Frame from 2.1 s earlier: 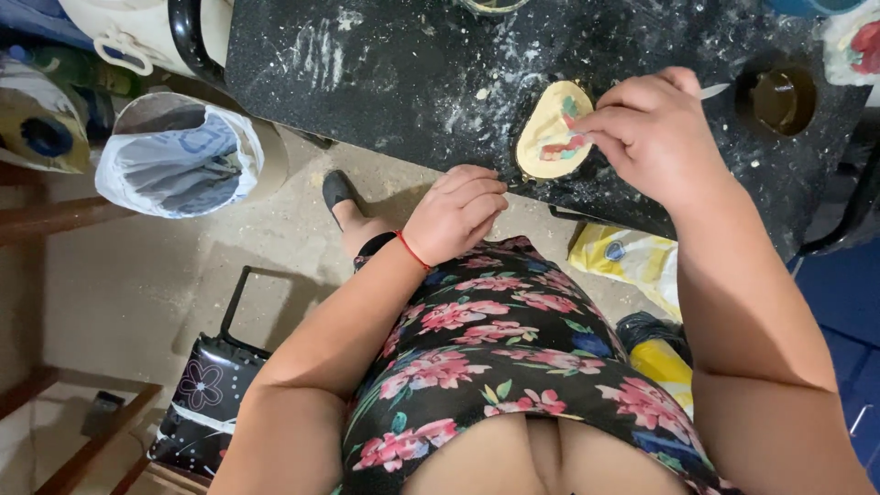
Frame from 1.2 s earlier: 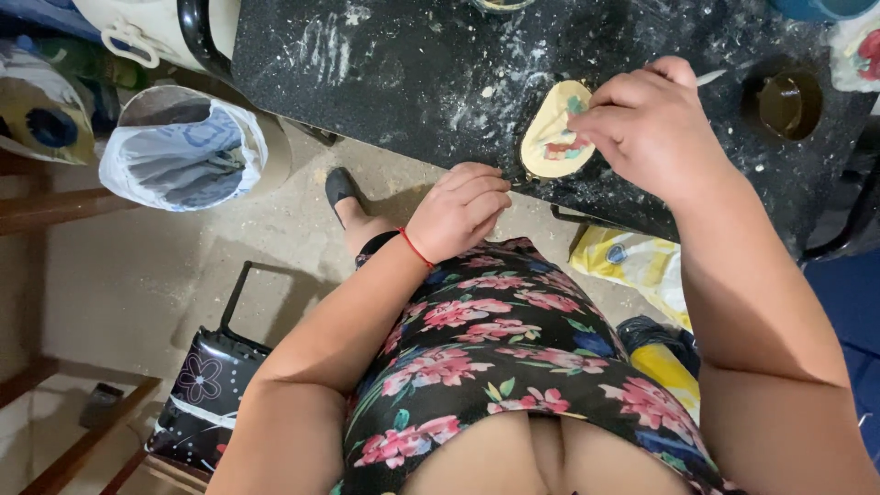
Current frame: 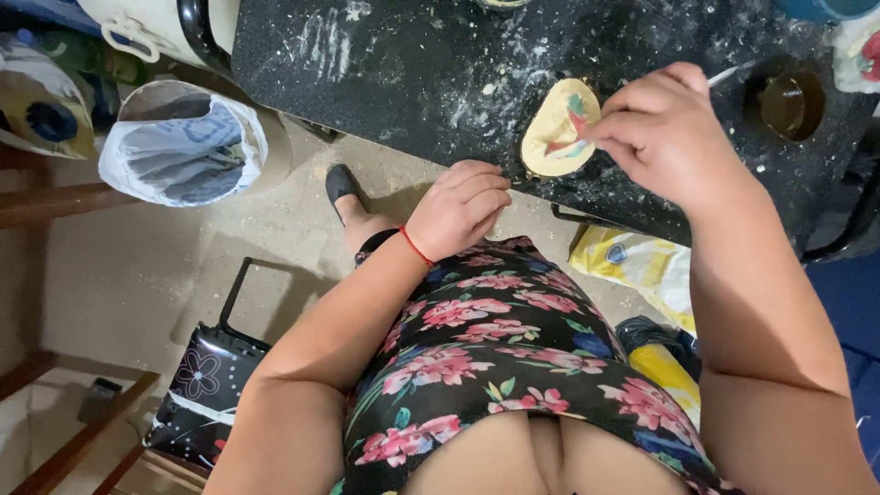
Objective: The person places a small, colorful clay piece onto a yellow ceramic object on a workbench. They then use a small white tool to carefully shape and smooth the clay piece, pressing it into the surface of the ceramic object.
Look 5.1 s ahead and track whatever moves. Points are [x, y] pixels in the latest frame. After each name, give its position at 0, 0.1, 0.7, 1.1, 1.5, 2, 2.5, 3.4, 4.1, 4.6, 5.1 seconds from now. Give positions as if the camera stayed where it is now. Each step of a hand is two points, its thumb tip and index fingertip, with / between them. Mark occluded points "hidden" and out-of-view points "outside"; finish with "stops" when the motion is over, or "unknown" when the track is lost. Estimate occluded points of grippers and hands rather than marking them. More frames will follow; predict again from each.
small white sculpting spatula: [649, 110] [644, 110] [633, 96] [636, 106] [643, 107] [635, 112] [638, 111] [699, 123] [662, 151] [668, 146] [675, 148]
left hand: [505, 203]/[509, 197] [505, 203]/[509, 197] [503, 202]/[509, 198] [504, 203]/[509, 198] [504, 204]/[510, 199] [505, 204]/[509, 198] [506, 204]/[508, 199] [513, 207]/[517, 200] [529, 180]/[542, 68] [512, 150]/[557, 48] [489, 153]/[505, 119]
right hand: [590, 137]/[585, 137] [586, 136]/[582, 142] [570, 123]/[564, 135] [570, 123]/[568, 142] [579, 121]/[572, 144] [578, 133]/[567, 145] [583, 125]/[576, 131] [677, 126]/[686, 106] [650, 148]/[651, 128] [649, 147]/[648, 137] [654, 147]/[651, 139]

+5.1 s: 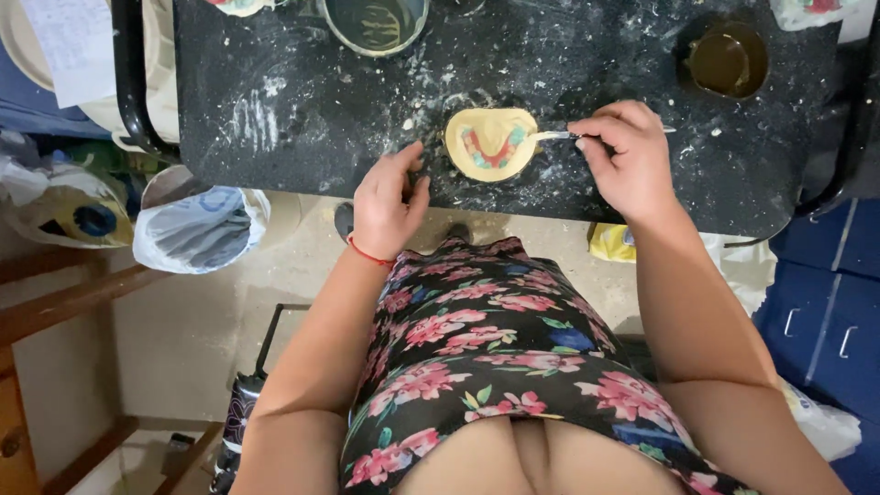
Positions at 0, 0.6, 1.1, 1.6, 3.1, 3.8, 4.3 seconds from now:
small white sculpting spatula: [601, 133] [594, 137] [601, 136] [607, 137] [608, 134] [602, 150] [594, 161]
left hand: [422, 178]/[420, 146] [423, 180]/[425, 152] [424, 180]/[427, 154] [425, 181]/[428, 155] [425, 181]/[428, 155] [425, 181]/[430, 155] [396, 173]/[398, 144]
right hand: [582, 136]/[574, 130] [580, 141]/[572, 138] [577, 140]/[569, 138] [585, 139]/[572, 137] [590, 135]/[578, 128] [584, 150]/[576, 143] [572, 163]/[565, 153]

